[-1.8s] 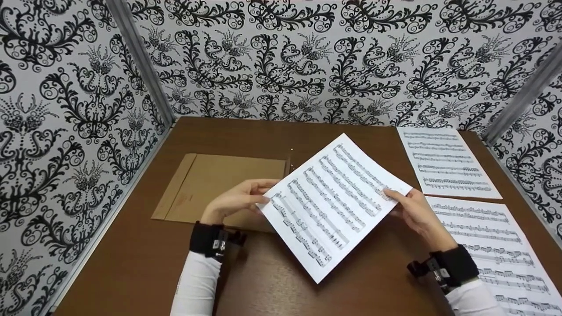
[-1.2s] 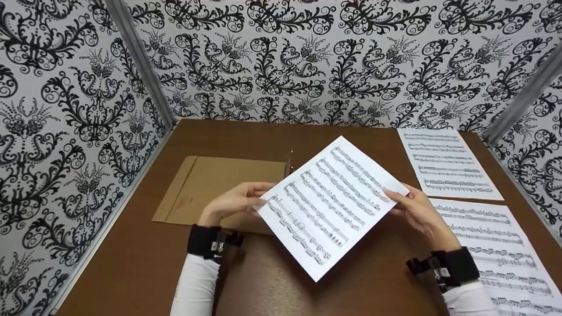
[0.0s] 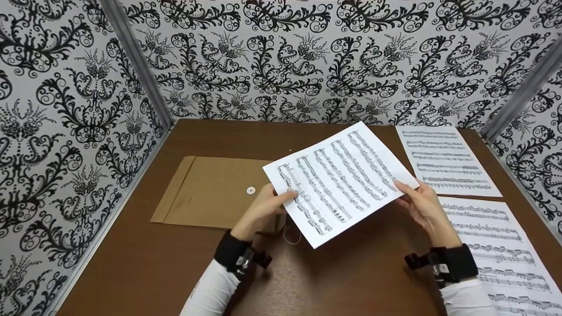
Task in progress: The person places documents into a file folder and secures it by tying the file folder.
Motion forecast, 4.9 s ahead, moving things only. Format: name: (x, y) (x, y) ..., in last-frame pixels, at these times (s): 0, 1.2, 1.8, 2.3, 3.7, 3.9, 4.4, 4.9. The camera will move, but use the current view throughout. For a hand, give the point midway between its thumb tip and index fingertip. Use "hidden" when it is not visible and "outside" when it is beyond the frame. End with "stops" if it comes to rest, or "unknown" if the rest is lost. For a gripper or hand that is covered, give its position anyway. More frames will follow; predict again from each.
sheet music page: (339, 183) (328, 184) (327, 195) (332, 204) (341, 199) (340, 196) (337, 189) (338, 190)
left hand: (300, 193) (291, 189) (289, 194) (293, 201) (292, 200) (287, 197) (278, 198) (286, 203)
right hand: (397, 181) (388, 190) (388, 191) (384, 193) (379, 195) (377, 190) (374, 185) (374, 182)

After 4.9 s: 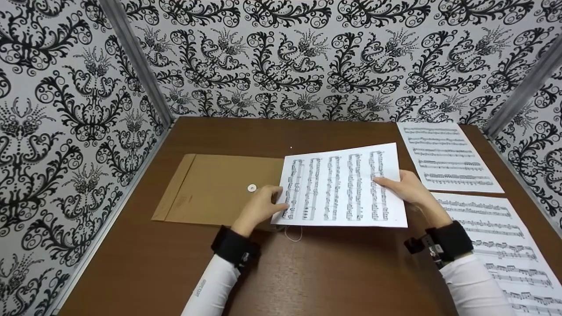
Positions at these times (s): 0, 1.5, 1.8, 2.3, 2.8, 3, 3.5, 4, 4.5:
left hand: (288, 201) (293, 208) (295, 209) (295, 209) (294, 208) (293, 208) (282, 206) (276, 210) (276, 209)

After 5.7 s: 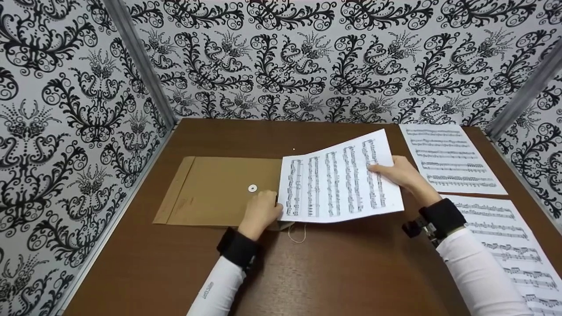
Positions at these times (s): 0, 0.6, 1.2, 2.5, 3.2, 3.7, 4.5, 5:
sheet music page: (339, 182) (339, 180) (338, 181) (332, 180) (330, 185) (325, 188) (313, 190) (301, 191)
left hand: (278, 210) (278, 210) (285, 208) (290, 204) (279, 205) stops
right hand: (371, 169) (374, 173) (373, 173) (363, 175) (362, 181) (358, 185) (349, 187) (336, 188)

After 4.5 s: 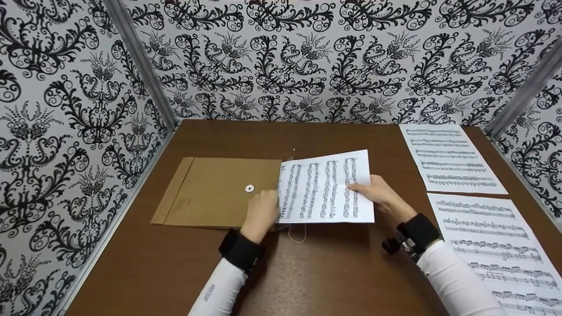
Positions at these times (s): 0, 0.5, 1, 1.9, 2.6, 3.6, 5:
sheet music page: (313, 190) (301, 191) (291, 192) (290, 194) (290, 194) (286, 193) (292, 192)
right hand: (349, 187) (336, 188) (326, 188) (327, 186) (331, 191) (323, 191) (303, 189)

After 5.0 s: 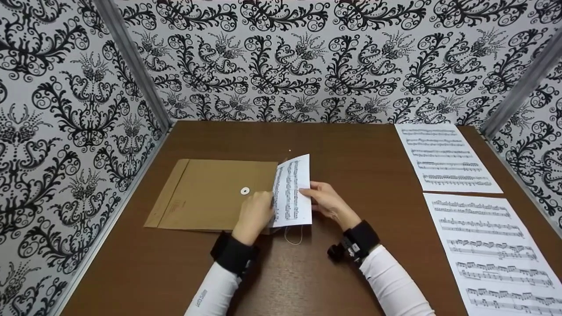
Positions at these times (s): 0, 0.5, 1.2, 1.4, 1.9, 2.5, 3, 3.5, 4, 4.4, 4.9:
sheet music page: (288, 193) (287, 193) (286, 194) (286, 194) (283, 194) (281, 193) (280, 193) (278, 193) (277, 192) stops
right hand: (299, 191) (295, 191) (292, 191) (292, 192) (288, 191) (283, 190) (279, 190) (276, 190) (274, 189) (271, 193) (270, 195)

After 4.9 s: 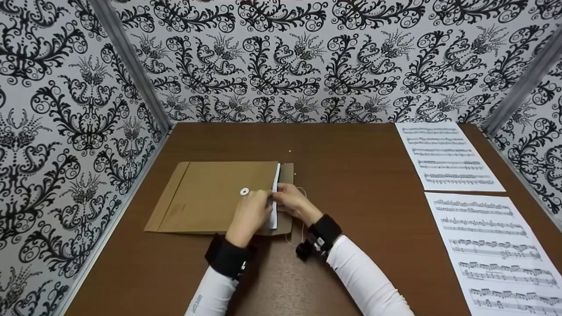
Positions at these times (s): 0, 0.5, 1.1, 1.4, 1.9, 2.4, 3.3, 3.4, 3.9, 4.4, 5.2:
sheet music page: (274, 196) (272, 202) (271, 209) (270, 212) (269, 211) hidden hidden hidden hidden hidden hidden
right hand: (270, 197) (268, 198) (267, 196) (268, 199) (271, 209) (267, 211) (265, 211) (264, 211) (277, 210) (288, 212) (325, 210)

